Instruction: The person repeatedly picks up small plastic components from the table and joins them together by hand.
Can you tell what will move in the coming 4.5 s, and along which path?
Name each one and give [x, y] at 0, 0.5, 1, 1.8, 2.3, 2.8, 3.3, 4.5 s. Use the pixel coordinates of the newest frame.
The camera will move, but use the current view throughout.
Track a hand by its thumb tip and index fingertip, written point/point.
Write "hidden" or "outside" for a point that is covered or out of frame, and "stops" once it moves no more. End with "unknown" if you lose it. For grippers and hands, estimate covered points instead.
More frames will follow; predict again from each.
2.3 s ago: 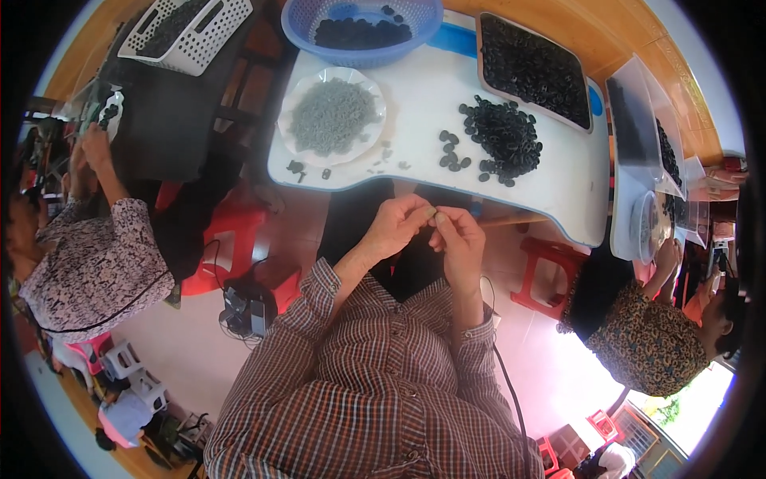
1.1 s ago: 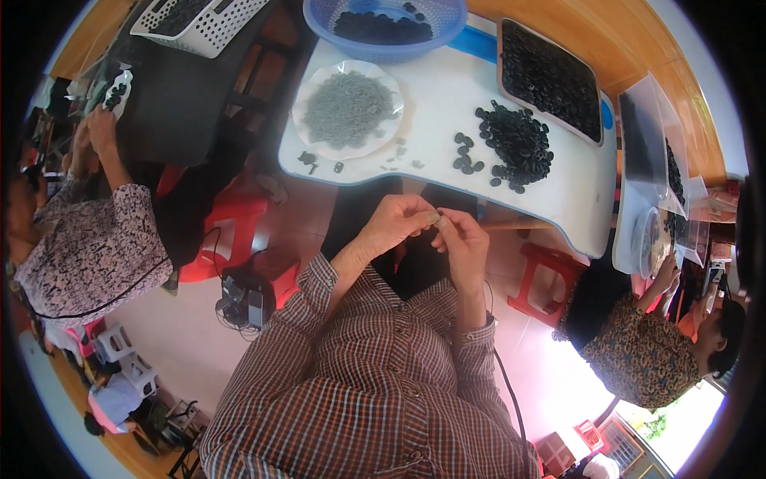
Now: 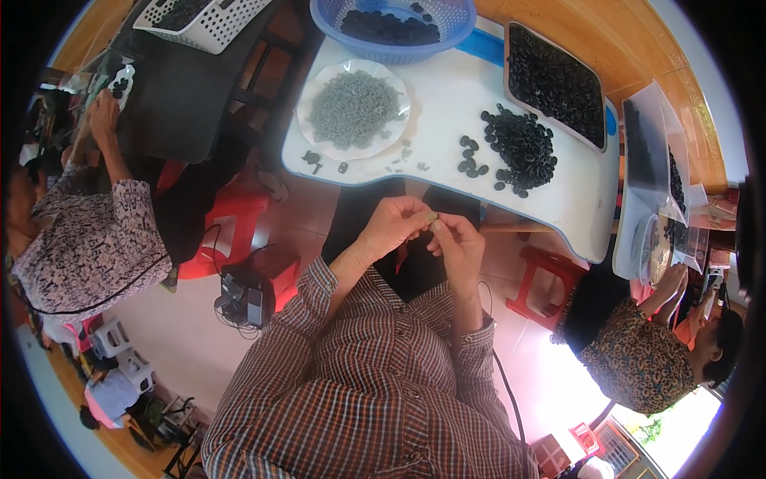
small gray plastic insert: hidden hidden hidden [402, 169] [438, 217] stops
left hand: [431, 213]/[430, 219] [408, 178]/[404, 161] [404, 180]/[403, 164] [404, 185]/[409, 177] [434, 213]/[432, 205] [439, 219]/[440, 214] [434, 214]/[437, 211] [436, 214]/[439, 214]
right hand: [437, 223]/[437, 215] [437, 222]/[435, 220] [436, 223]/[435, 221] [445, 218]/[441, 216] [457, 219]/[452, 216] stops

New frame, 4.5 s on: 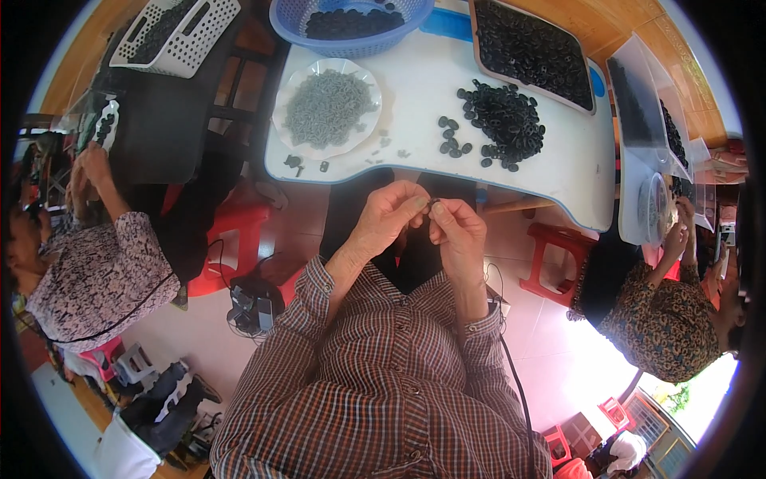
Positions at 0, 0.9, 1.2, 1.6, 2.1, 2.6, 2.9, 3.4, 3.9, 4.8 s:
black plastic oval base: [433, 202] [431, 202] [433, 203] [432, 202] [429, 204] [432, 203] [433, 202] [436, 201] [450, 199] [455, 196]
left hand: [422, 200]/[426, 200] [423, 202]/[423, 202] [423, 200]/[424, 201] [422, 198]/[424, 199] [419, 201]/[418, 200] [423, 198]/[423, 200] [423, 197]/[424, 197] [425, 196]/[424, 197] [442, 155]/[439, 146] [445, 164]/[448, 152]
right hand: [441, 206]/[434, 203] [435, 209]/[435, 205] [436, 210]/[434, 202] [438, 208]/[435, 200] [433, 209]/[431, 202] [438, 207]/[436, 201] [438, 207]/[435, 200] [440, 207]/[438, 200] [453, 205]/[453, 197] [459, 202]/[458, 195]

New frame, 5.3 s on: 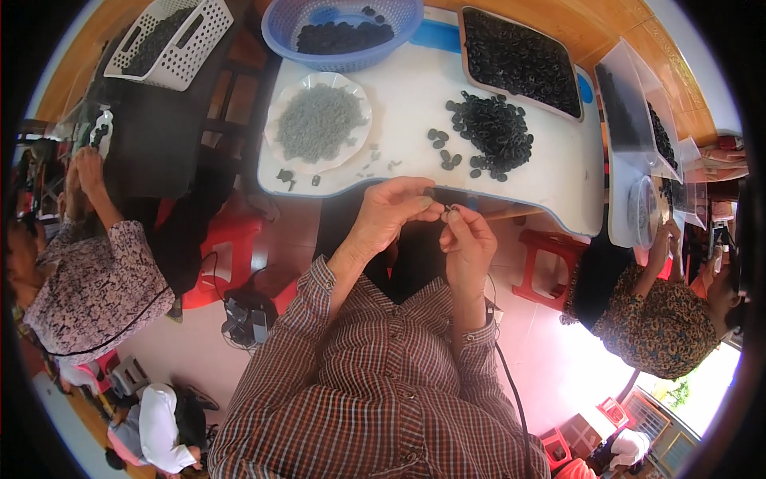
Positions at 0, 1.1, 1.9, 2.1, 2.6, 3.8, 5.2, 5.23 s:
black plastic oval base: [450, 208] [443, 211] [442, 211] [440, 211] [437, 213] [426, 215] stops
black plastic oval cap: [430, 193] [431, 212] [427, 211] [427, 210] [429, 213] [421, 212] stops
left hand: [426, 198]/[431, 183] [426, 222]/[432, 203] [419, 212]/[423, 203] [420, 212]/[423, 203] [423, 222]/[429, 202] stops

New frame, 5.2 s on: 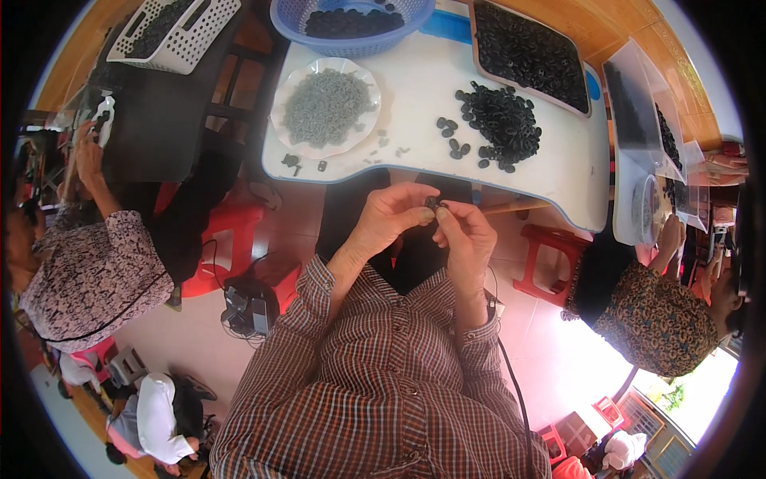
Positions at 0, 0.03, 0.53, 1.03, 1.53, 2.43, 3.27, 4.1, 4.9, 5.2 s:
black plastic oval base: [436, 205] [436, 205] [435, 208] [432, 207] [431, 211] [427, 218] [425, 208] [359, 115] hidden hidden
black plastic oval cap: [431, 202] [431, 202] [433, 206] [430, 207] [428, 210] [426, 217] [424, 207] [359, 115] hidden hidden
left hand: [428, 213]/[435, 193] [428, 213]/[436, 194] [432, 218]/[437, 199] [430, 218]/[435, 199] [426, 218]/[431, 202] [425, 224]/[431, 212] [423, 216]/[430, 200] [360, 124]/[358, 108] [402, 145]/[400, 140] [411, 158]/[408, 153]
right hand: [443, 212]/[444, 204] [443, 212]/[443, 205] [444, 212]/[441, 208] [442, 212]/[437, 206] [440, 214]/[435, 210] [435, 219]/[433, 220] [436, 210]/[430, 213] [430, 205]/[425, 209] stops

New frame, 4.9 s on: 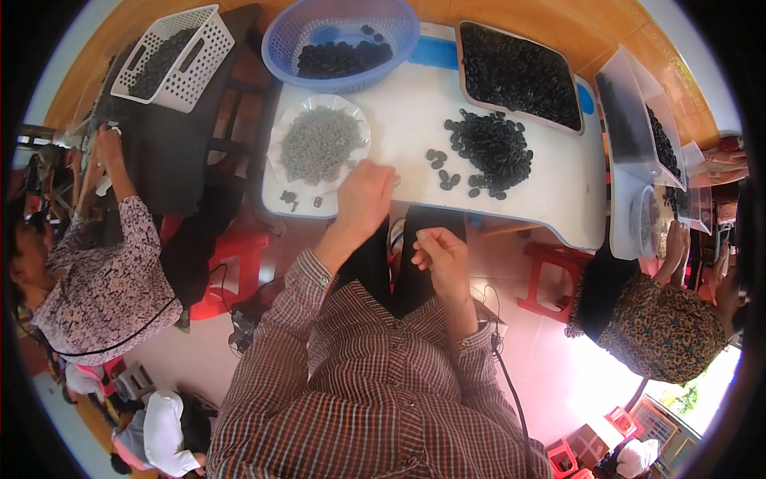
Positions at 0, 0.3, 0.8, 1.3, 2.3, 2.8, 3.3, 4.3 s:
black plastic oval base: hidden hidden hidden [482, 179] [430, 207] [425, 219] [425, 220] [429, 215]
small gray plastic insert: hidden hidden [404, 187] [403, 182] [417, 207] [416, 219] hidden hidden
left hand: [394, 179]/[391, 174] [403, 190]/[401, 186] [400, 188]/[396, 184] [398, 187]/[397, 179] [409, 210]/[412, 202] [406, 221]/[410, 210] [399, 184]/[401, 180] [404, 179]/[403, 175]
right hand: [425, 233]/[420, 236] [426, 232]/[421, 236] [451, 221]/[448, 222] [478, 183]/[484, 179] [439, 212]/[435, 201] [435, 219]/[430, 217] [430, 220]/[427, 218] [432, 219]/[432, 209]

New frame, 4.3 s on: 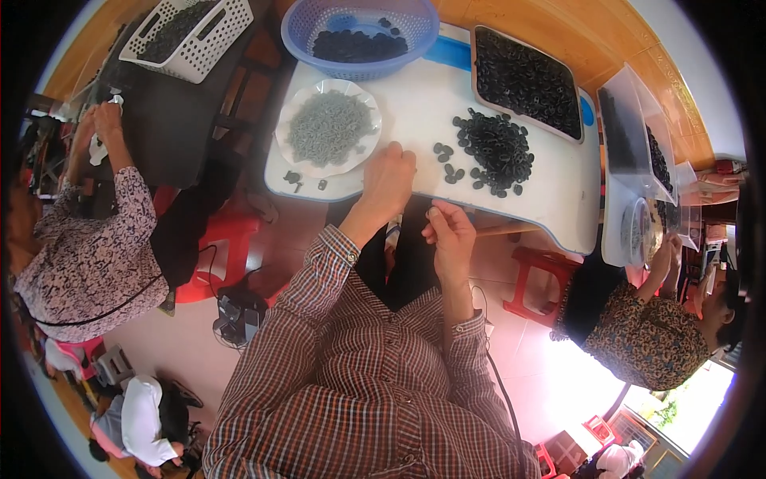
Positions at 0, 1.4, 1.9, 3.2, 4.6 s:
black plastic oval base: [431, 207] [410, 204] [412, 205] [408, 191] [422, 210]
left hand: [408, 170]/[407, 166] [403, 201]/[403, 203] [404, 202]/[403, 202] [387, 194]/[395, 200] [408, 206]/[415, 210]
right hand: [434, 211]/[434, 201] [415, 204]/[411, 207] [416, 205]/[413, 209] [410, 190]/[416, 187] [433, 214]/[429, 207]

